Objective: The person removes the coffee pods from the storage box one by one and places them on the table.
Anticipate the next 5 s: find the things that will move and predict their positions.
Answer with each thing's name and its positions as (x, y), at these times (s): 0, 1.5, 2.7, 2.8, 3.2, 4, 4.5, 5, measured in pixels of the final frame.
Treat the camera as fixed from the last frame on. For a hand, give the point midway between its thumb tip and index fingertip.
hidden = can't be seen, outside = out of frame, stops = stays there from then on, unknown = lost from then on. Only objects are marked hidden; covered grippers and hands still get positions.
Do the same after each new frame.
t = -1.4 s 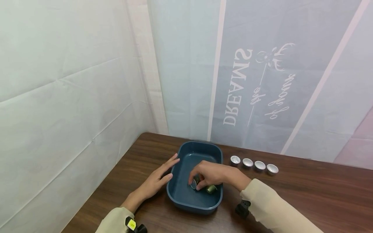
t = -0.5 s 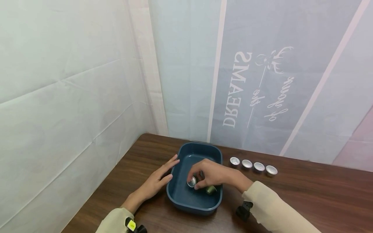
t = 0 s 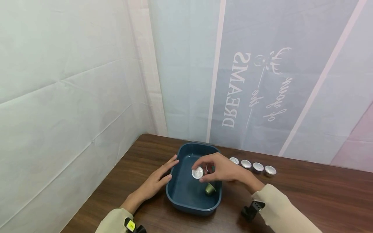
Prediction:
dark coffee pod with silver lid: (198, 173) (245, 167) (247, 178) stops
right hand: (199, 177) (248, 170) (251, 182) stops

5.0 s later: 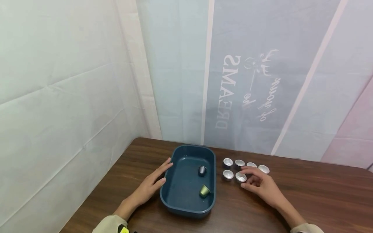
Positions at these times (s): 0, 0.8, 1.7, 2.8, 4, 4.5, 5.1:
green coffee pod with silver lid: (205, 191) (205, 191) (205, 191) (202, 198) (186, 190) (184, 188) (187, 174)
right hand: (245, 181) (245, 169) (206, 181) (204, 198) (186, 195) (185, 192) (191, 177)

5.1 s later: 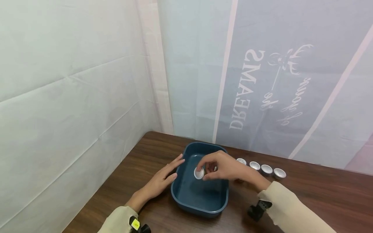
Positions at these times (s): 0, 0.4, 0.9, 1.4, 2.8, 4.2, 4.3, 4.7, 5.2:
green coffee pod with silver lid: (199, 173) (237, 162) (275, 175) (270, 183) stops
right hand: (204, 176) (241, 168) (280, 179) (276, 189) (275, 189) (240, 171) (236, 169) (226, 162) (213, 163)

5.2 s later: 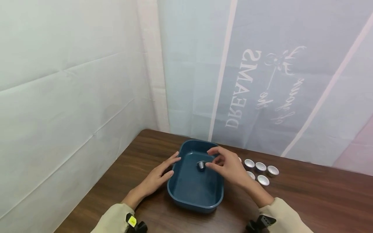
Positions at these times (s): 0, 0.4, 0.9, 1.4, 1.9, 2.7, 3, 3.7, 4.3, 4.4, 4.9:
blue-gray coffee pod with silver lid: (201, 165) (195, 168) (192, 170) (189, 173) (188, 174) (188, 175) (189, 171) (212, 160) (254, 162) (262, 163) (280, 175)
right hand: (210, 160) (201, 164) (194, 167) (190, 174) (189, 176) (188, 179) (191, 175) (215, 164) (256, 166) (264, 168) (283, 178)

